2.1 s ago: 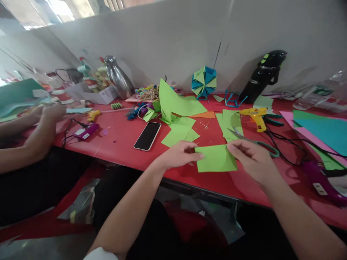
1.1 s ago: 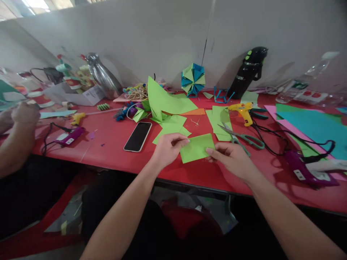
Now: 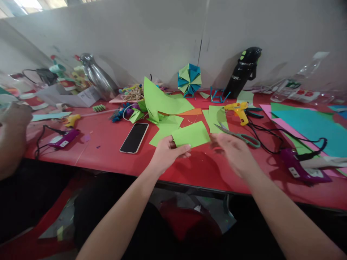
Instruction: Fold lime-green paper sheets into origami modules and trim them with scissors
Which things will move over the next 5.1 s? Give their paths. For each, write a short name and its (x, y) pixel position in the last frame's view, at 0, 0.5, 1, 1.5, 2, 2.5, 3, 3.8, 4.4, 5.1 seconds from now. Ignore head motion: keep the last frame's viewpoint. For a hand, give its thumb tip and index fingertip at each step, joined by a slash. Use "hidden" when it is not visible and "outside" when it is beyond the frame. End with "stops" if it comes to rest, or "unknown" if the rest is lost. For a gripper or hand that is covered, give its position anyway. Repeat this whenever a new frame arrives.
lime-green origami paper sheet: (191, 136) (195, 143) (197, 145) (201, 145) (202, 146) (193, 171) (193, 166) (202, 166) (194, 148) (208, 143)
left hand: (192, 146)/(187, 143) (192, 142)/(180, 149) (195, 148)/(192, 137) (191, 148)/(188, 133) (187, 134)/(192, 141) (184, 171)/(196, 149) (190, 153)/(194, 152) (199, 152)/(197, 145) (197, 152)/(194, 139) (187, 154)/(191, 155)
right hand: (221, 133)/(216, 141) (201, 155)/(206, 130) (203, 146)/(199, 146) (208, 148)/(206, 140) (210, 146)/(210, 142) (211, 150)/(209, 144) (214, 148)/(209, 147) (215, 145)/(209, 132) (198, 156)/(201, 152) (202, 161)/(203, 161)

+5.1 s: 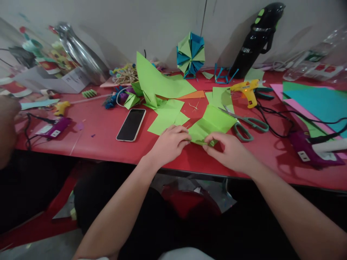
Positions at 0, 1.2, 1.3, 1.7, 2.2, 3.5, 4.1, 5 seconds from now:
left hand: (187, 141)/(191, 141) (209, 160)/(202, 140) (209, 162)/(201, 140) (209, 166)/(199, 142) (209, 168)/(195, 142) (209, 165)/(203, 144) (207, 164)/(198, 141) (208, 164)/(206, 145)
right hand: (204, 146)/(205, 147) (201, 136)/(205, 130) (200, 137)/(204, 132) (200, 138)/(205, 133) (201, 137)/(205, 136) (207, 136)/(209, 135) (209, 154)/(200, 143) (230, 141)/(231, 136)

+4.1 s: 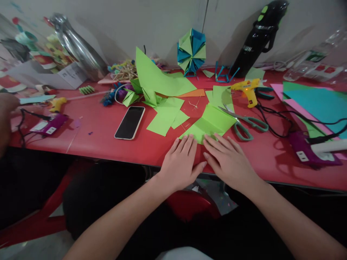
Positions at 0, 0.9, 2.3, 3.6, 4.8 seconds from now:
lime-green origami paper sheet: (208, 126) (208, 126) (202, 139) (200, 154) (199, 155)
left hand: (206, 164)/(197, 140) (207, 164)/(206, 145) (200, 144)/(200, 131) (204, 157)/(196, 131) (208, 157)/(196, 127)
right hand: (208, 154)/(200, 143) (230, 141)/(230, 136) (218, 128)/(211, 119) (205, 140)/(197, 137) (203, 146)/(197, 140)

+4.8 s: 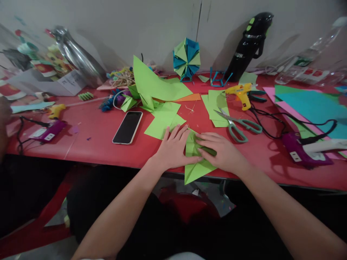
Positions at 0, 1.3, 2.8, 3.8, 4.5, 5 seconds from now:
left hand: (204, 160)/(193, 131) (203, 160)/(199, 135) (203, 162)/(200, 135) unknown
right hand: (200, 149)/(194, 143) (210, 153)/(200, 146) (205, 161)/(201, 145) (208, 161)/(202, 144) (206, 158)/(203, 148) (205, 158)/(203, 149)

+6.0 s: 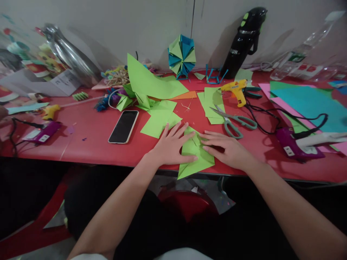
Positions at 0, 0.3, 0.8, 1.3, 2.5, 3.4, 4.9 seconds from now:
lime-green origami paper sheet: (194, 153) (193, 153) (194, 153) (196, 153) (195, 152) (196, 153) (208, 114)
right hand: (206, 148)/(198, 146) (203, 148)/(197, 143) (206, 148)/(199, 140) (216, 154)/(208, 142) (210, 150)/(206, 138) (215, 149)/(213, 142) (213, 127)/(219, 126)

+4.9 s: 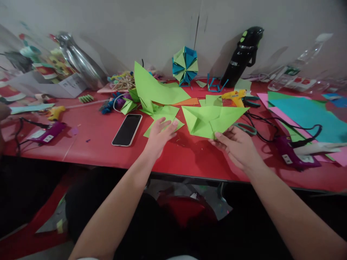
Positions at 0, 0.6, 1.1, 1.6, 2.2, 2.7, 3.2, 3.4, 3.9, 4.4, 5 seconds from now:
lime-green origami paper sheet: (210, 121) (196, 125) (197, 125) (193, 128) (193, 132) (185, 150) (188, 149) (187, 149) (188, 147) (186, 145) (188, 148)
left hand: (177, 121)/(170, 118) (188, 132)/(179, 137) (188, 133)/(179, 137) (194, 141)/(188, 131) (165, 113)/(178, 124) (186, 146)/(186, 130) (188, 146)/(187, 129) (185, 144)/(184, 131) (185, 142)/(182, 134) (184, 140)/(183, 129) (186, 138)/(191, 126)
right hand: (215, 133)/(221, 132) (203, 136)/(207, 141) (205, 135)/(209, 141) (210, 134)/(216, 122) (207, 142)/(214, 113) (197, 154)/(196, 132) (207, 136)/(206, 131) (208, 135)/(207, 128) (215, 137)/(208, 134) (212, 140)/(203, 141) (201, 140)/(210, 140)

